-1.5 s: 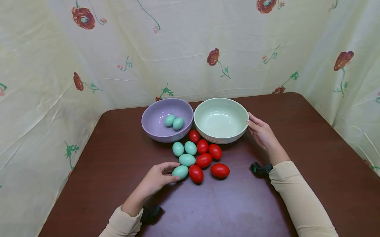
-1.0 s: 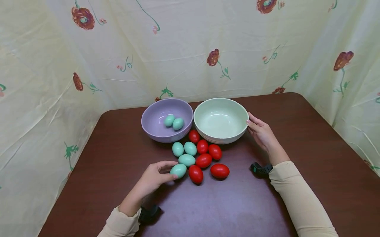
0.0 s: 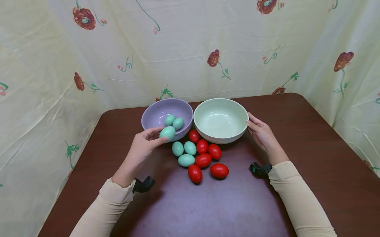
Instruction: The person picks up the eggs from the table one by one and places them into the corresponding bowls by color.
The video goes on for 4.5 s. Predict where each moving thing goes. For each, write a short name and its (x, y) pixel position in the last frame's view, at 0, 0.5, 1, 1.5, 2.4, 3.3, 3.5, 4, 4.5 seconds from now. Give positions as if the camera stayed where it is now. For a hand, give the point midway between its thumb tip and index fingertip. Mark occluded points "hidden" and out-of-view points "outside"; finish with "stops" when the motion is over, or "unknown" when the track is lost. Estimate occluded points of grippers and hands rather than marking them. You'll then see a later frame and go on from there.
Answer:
mint green egg: (167, 134) (164, 119) (161, 111) (160, 107) (162, 110) (163, 112) (164, 113) (164, 115) (164, 117)
left hand: (165, 133) (162, 118) (158, 109) (159, 106) (159, 109) (161, 111) (161, 112) (162, 114) (163, 116)

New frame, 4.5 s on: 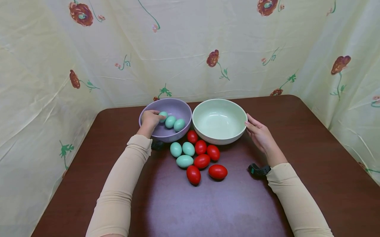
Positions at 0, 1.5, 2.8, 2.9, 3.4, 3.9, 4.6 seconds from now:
left hand: (161, 116) (161, 107) (181, 151) (182, 152) (183, 156) (184, 159) (185, 163)

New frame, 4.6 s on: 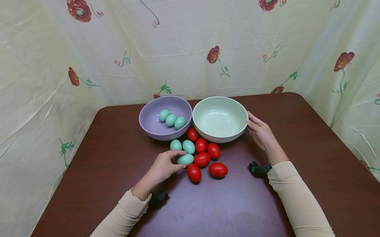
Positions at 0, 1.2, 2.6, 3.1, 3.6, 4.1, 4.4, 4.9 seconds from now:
mint green egg: (186, 159) (184, 159) (180, 133) (178, 121) (178, 115) (178, 111) stops
left hand: (184, 161) (183, 160) (178, 134) (176, 122) (176, 114) (177, 110) stops

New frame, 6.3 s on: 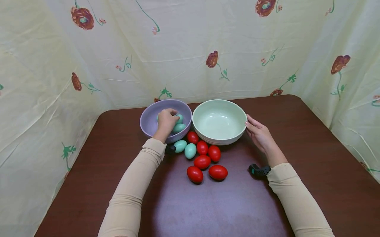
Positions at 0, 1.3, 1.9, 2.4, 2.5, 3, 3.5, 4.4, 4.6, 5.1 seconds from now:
red egg: (195, 174) (195, 174) (195, 174) (195, 174) (195, 174) (195, 174) (194, 174) (192, 170) (194, 165) (202, 142)
left hand: (177, 114) (189, 144) (192, 162) (194, 167) (194, 168) (195, 171) (195, 173) (193, 169) (193, 164) (202, 140)

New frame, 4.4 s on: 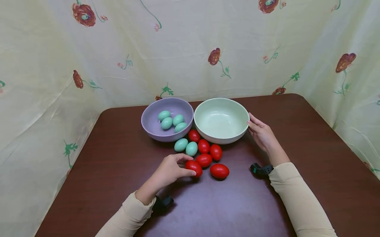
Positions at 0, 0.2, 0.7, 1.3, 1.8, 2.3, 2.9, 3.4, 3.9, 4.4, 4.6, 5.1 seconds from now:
red egg: (194, 169) (195, 164) (203, 141) (217, 119) (221, 110) (224, 107) (224, 110) (225, 115) (222, 120) (222, 122) stops
left hand: (194, 168) (194, 163) (203, 139) (218, 116) (221, 106) (225, 104) (224, 107) (225, 113) (222, 118) (222, 120) stops

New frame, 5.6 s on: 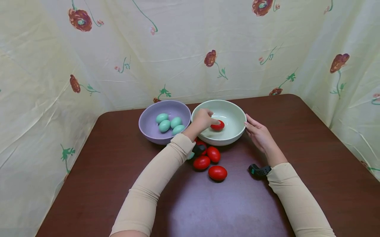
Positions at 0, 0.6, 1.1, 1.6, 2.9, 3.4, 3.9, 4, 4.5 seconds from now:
left hand: (215, 119) (205, 127) (201, 142) (202, 151) (203, 159) (203, 162) stops

